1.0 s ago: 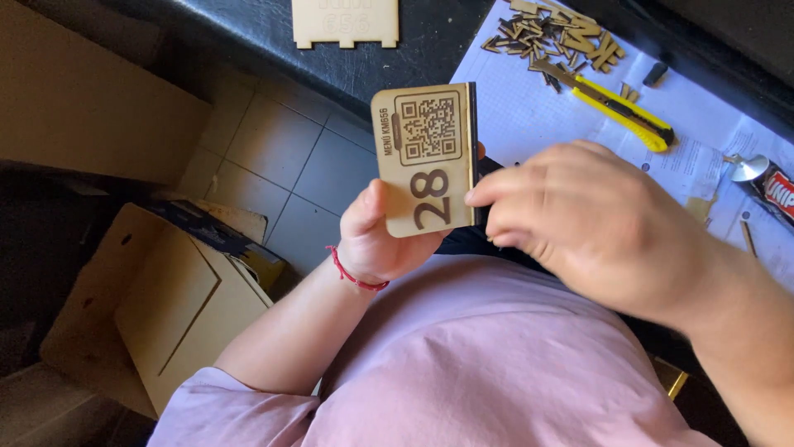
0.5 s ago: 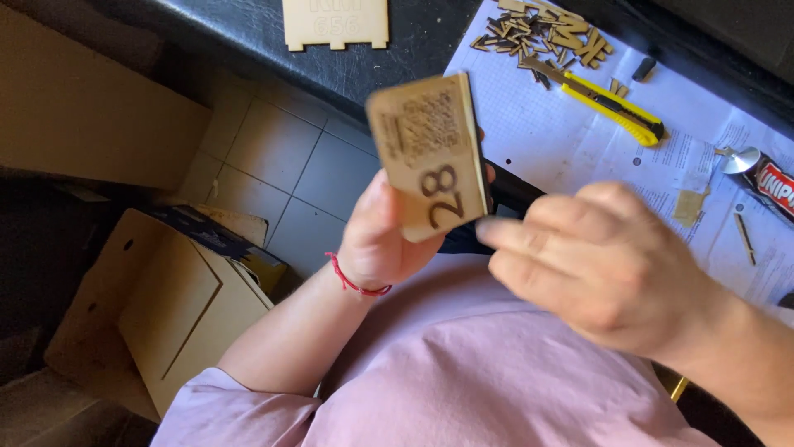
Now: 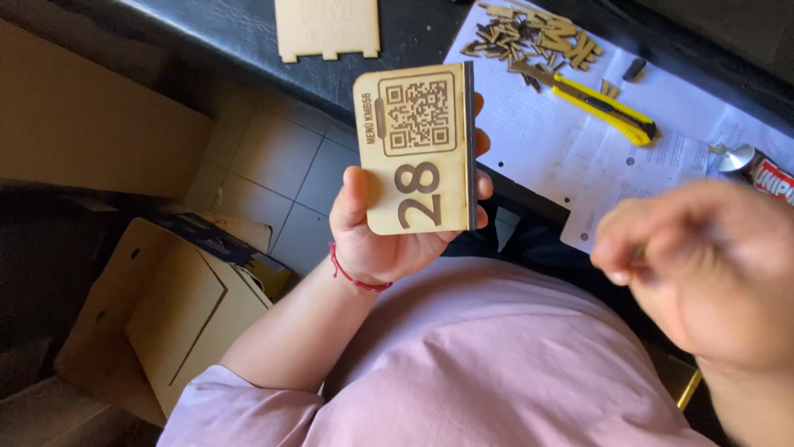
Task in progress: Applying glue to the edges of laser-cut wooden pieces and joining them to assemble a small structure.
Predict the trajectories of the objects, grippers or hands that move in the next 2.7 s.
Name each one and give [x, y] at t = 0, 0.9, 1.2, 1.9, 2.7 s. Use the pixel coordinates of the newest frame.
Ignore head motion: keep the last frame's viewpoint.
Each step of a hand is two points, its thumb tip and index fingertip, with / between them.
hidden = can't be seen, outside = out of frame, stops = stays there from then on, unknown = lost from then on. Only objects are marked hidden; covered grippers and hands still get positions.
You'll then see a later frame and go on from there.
wooden sign with number 28 and QR code: [416, 150] [556, 160] [564, 148] [554, 157] [554, 157]
left hand: [354, 176]/[468, 104] [552, 197]/[567, 132] [569, 155]/[570, 125] [689, 372]/[680, 344] outside
right hand: [666, 242]/[632, 243] outside [792, 226]/[791, 217] [696, 345]/[672, 353] outside

